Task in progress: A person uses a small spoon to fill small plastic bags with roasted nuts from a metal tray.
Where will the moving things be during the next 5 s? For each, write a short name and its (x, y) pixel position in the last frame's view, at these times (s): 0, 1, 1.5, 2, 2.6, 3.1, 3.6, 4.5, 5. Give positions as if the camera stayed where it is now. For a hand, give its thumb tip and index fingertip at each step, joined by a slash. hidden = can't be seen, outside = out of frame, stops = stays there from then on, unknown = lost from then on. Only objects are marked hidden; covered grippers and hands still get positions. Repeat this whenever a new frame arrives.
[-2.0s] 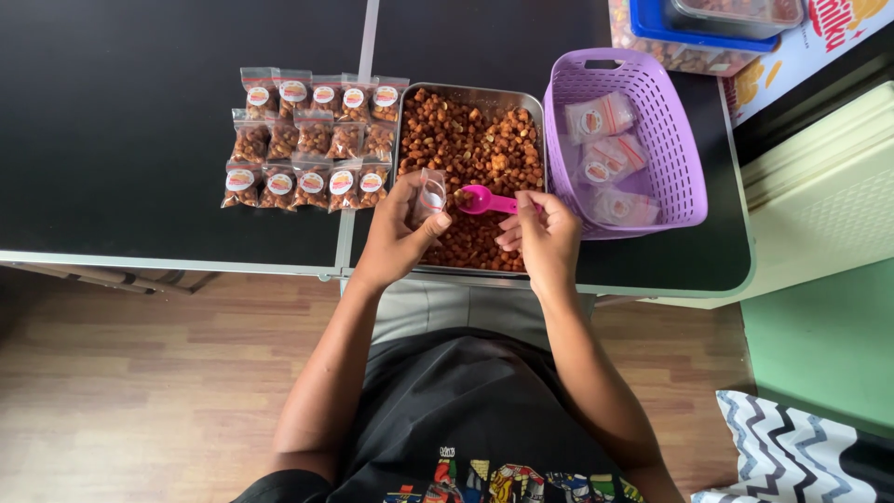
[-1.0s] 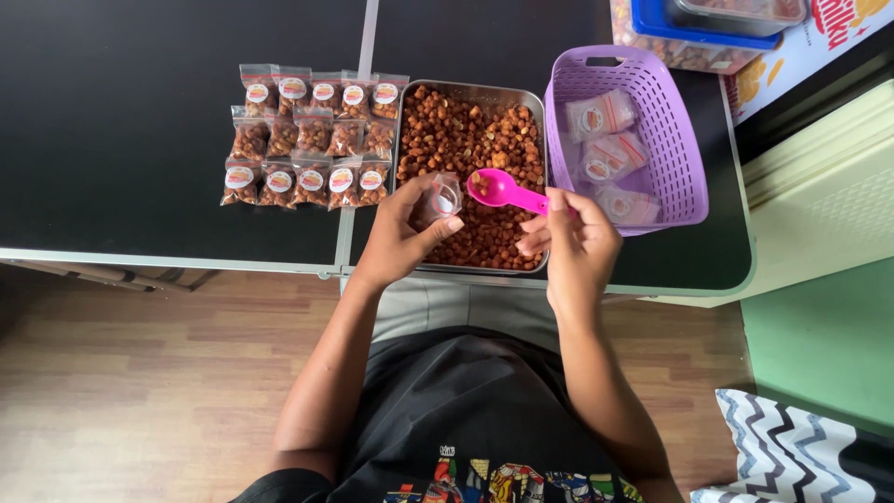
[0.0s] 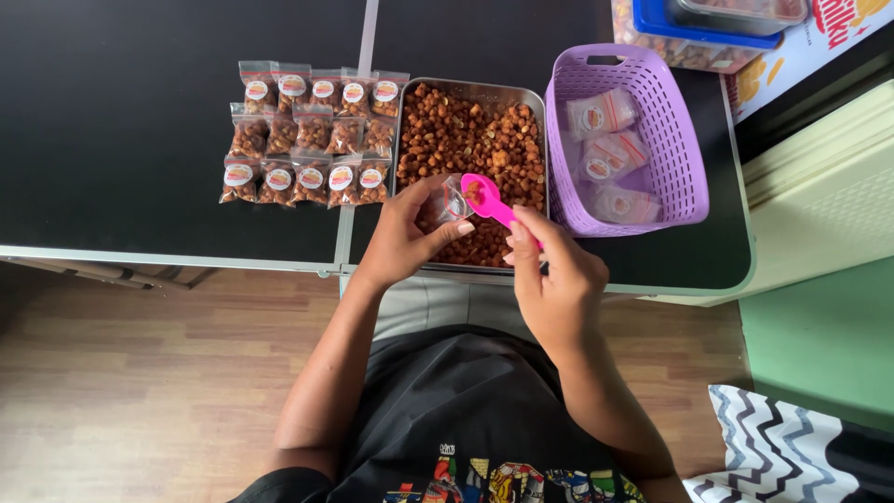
pink plastic measuring spoon: (493, 207) (513, 193) (503, 195) (494, 198) stops
small clear zip bag: (444, 204) (433, 198) (437, 207) (432, 215) (435, 202) (440, 204) (434, 207) (412, 209) (414, 199)
left hand: (471, 230)/(455, 182) (448, 224)/(439, 166) (459, 254)/(446, 172) (470, 261)/(459, 197) (450, 212)/(458, 196) (444, 197)/(462, 206) (451, 225)/(445, 198) (458, 245)/(442, 193) (452, 217)/(443, 181)
right hand: (521, 228)/(517, 210) (546, 220)/(541, 205) (530, 210)/(526, 201) (521, 212)/(517, 202) stops

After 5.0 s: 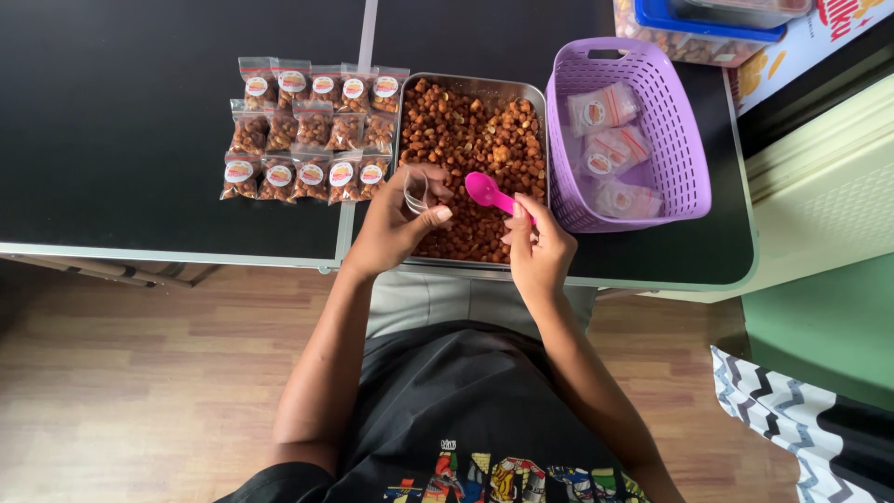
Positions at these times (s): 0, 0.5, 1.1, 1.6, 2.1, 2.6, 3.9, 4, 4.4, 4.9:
pink plastic measuring spoon: (493, 196) (496, 195) (508, 210) (515, 190) (508, 191) stops
small clear zip bag: (415, 194) (422, 195) (422, 198) (441, 196) stops
left hand: (453, 212)/(444, 176) (454, 212)/(444, 164) (452, 208)/(435, 157) (462, 221)/(449, 162) (463, 218)/(447, 171) stops
right hand: (519, 207)/(517, 197) (522, 209)/(520, 198) (528, 219)/(524, 208) (532, 200)/(527, 189) (520, 207)/(518, 199) (525, 201)/(520, 194) (533, 194)/(526, 192) (532, 196)/(523, 195) (532, 194)/(523, 193) (542, 192)/(535, 191)

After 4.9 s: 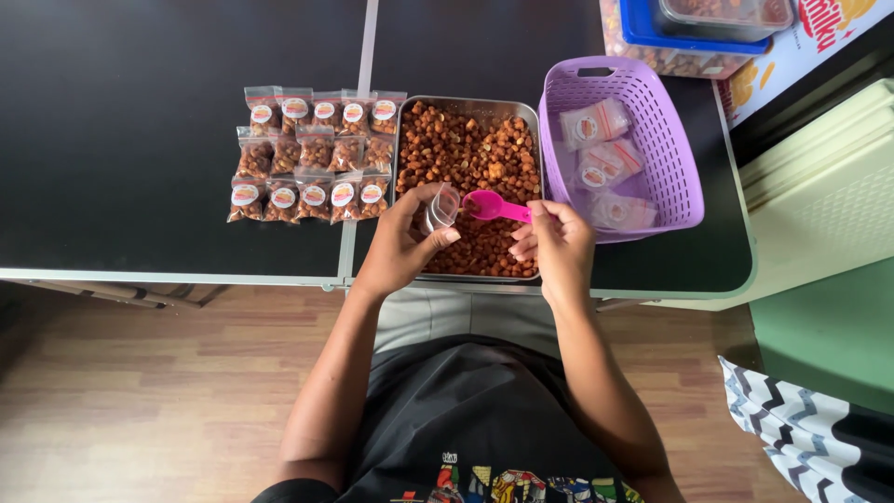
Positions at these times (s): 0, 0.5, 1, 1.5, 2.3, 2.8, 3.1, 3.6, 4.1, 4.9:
pink plastic measuring spoon: (499, 207) (513, 198) (485, 214) (470, 207) (507, 220) (511, 219) (499, 227) (494, 224) (493, 222) (517, 210)
small clear zip bag: (440, 210) (442, 212) (442, 213) (440, 213) (425, 204) (421, 215) (423, 216) (426, 206) (423, 208) (443, 219)
left hand: (460, 231)/(448, 192) (462, 233)/(450, 195) (463, 235)/(450, 194) (462, 234)/(450, 194) (419, 199)/(447, 188) (437, 219)/(442, 190) (446, 217)/(449, 203) (420, 215)/(442, 180) (439, 218)/(439, 188) (463, 242)/(459, 201)
right hand: (536, 205)/(530, 204) (560, 207)/(552, 199) (518, 238)/(510, 222) (500, 242)/(477, 226) (533, 231)/(530, 219) (532, 226)/(530, 218) (520, 228)/(516, 224) (520, 218)/(515, 217) (525, 215)/(521, 214) (564, 210)/(556, 204)

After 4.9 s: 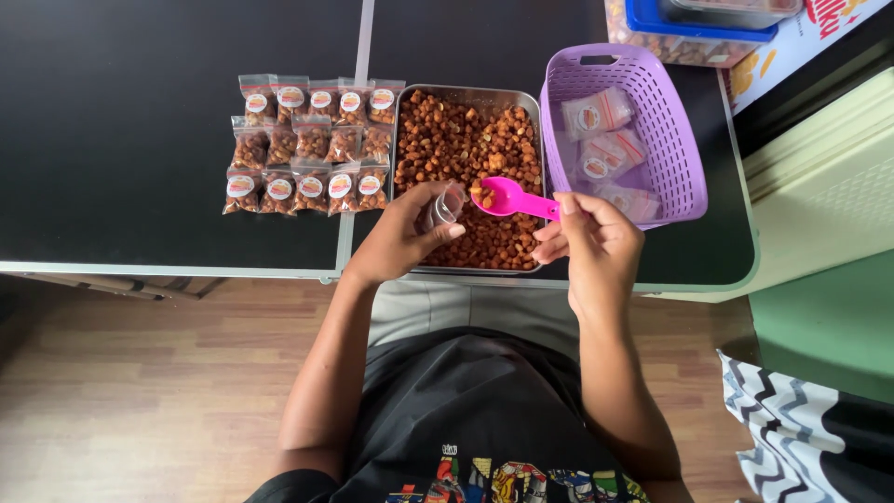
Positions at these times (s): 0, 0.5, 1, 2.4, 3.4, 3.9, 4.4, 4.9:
pink plastic measuring spoon: (518, 201) (510, 210) (507, 215) (516, 201) (499, 209) (490, 220) (493, 235) (480, 233)
small clear zip bag: (443, 210) (447, 213) (451, 215) (441, 201) (425, 199) (416, 193) (413, 197) (429, 200)
left hand: (463, 234)/(459, 192) (464, 238)/(461, 197) (466, 237)/(463, 192) (456, 214)/(459, 180) (405, 192)/(440, 175) (390, 197)/(431, 170) (428, 203)/(426, 177) (443, 215)/(438, 177)
right hand: (566, 201)/(558, 195) (551, 209)/(546, 202) (539, 221)/(535, 210) (541, 226)/(535, 210) (521, 222)/(517, 212) (509, 224)/(504, 216) (510, 234)/(506, 229) (503, 226)/(496, 223)

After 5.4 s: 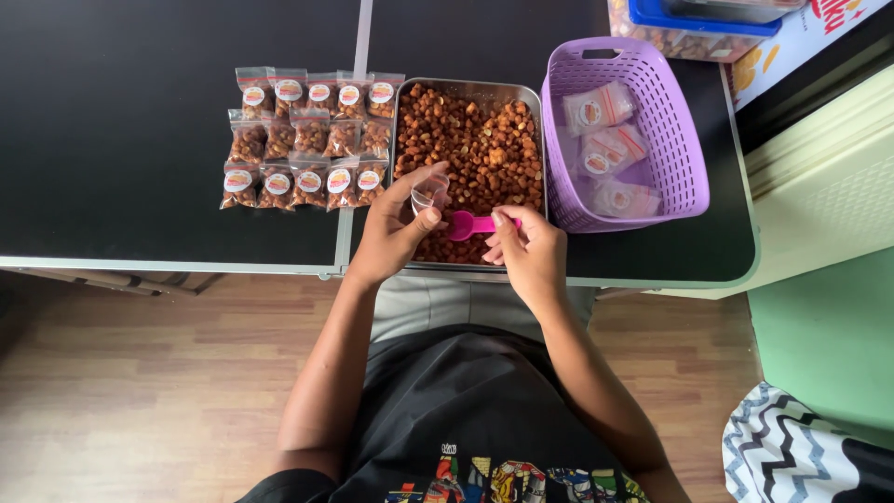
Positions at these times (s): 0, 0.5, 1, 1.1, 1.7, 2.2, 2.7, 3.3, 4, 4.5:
pink plastic measuring spoon: (474, 224) (477, 219) (481, 219) (485, 218) (514, 202) (491, 202) (510, 190) (502, 221) (514, 221) (534, 227)
small clear zip bag: (429, 194) (428, 192) (428, 193) (427, 192) (441, 205) (446, 207) (418, 200) (424, 186) (420, 183) (423, 198)
left hand: (443, 210)/(441, 168) (444, 212)/(436, 168) (442, 211)/(434, 169) (441, 212)/(433, 169) (471, 226)/(461, 178) (474, 230)/(460, 179) (448, 206)/(430, 177) (431, 191)/(442, 166) (440, 202)/(437, 161) (446, 219)/(445, 175)
right hand: (498, 217)/(494, 213) (504, 213)/(499, 211) (515, 213)/(508, 210) (520, 212)/(513, 210) (559, 211)/(552, 197) (519, 222)/(513, 203) (541, 221)/(533, 203) (527, 232)/(522, 221) (535, 230)/(530, 220) (557, 236)/(550, 228)

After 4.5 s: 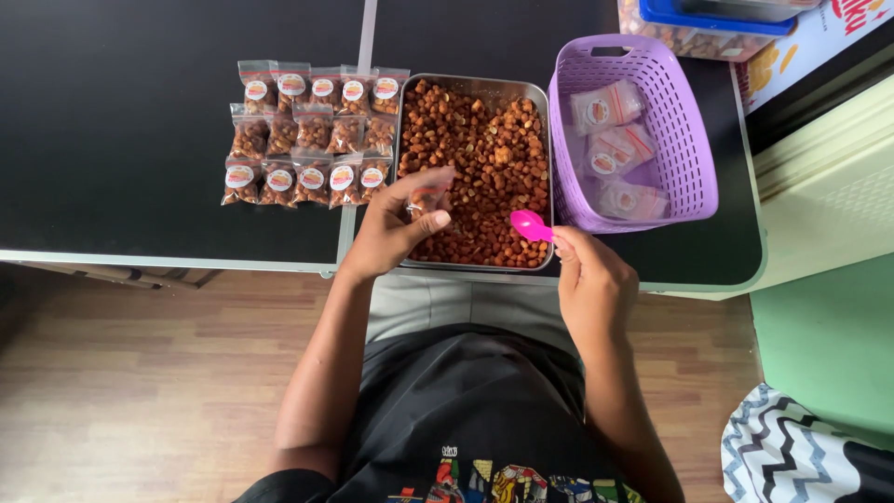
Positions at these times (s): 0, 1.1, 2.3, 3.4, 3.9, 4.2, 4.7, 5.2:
pink plastic measuring spoon: (538, 229) (506, 229) (488, 236) (515, 197) (495, 200) (491, 201) (521, 201) (497, 231)
small clear zip bag: (426, 198) (430, 192) (436, 196) (452, 206) (454, 207) (450, 209) (442, 206) (438, 195)
left hand: (449, 220)/(449, 175) (443, 208)/(447, 169) (449, 214)/(448, 169) (470, 230)/(465, 184) (471, 232)/(465, 186) (471, 232)/(467, 190) (471, 229)/(458, 197) (459, 212)/(451, 187)
right hand: (561, 239)/(555, 231) (546, 220)/(537, 220) (519, 222)/(513, 224) (561, 204)/(553, 196) (523, 224)/(510, 213) (521, 225)/(507, 220) (558, 224)/(549, 212) (521, 230)/(514, 229)

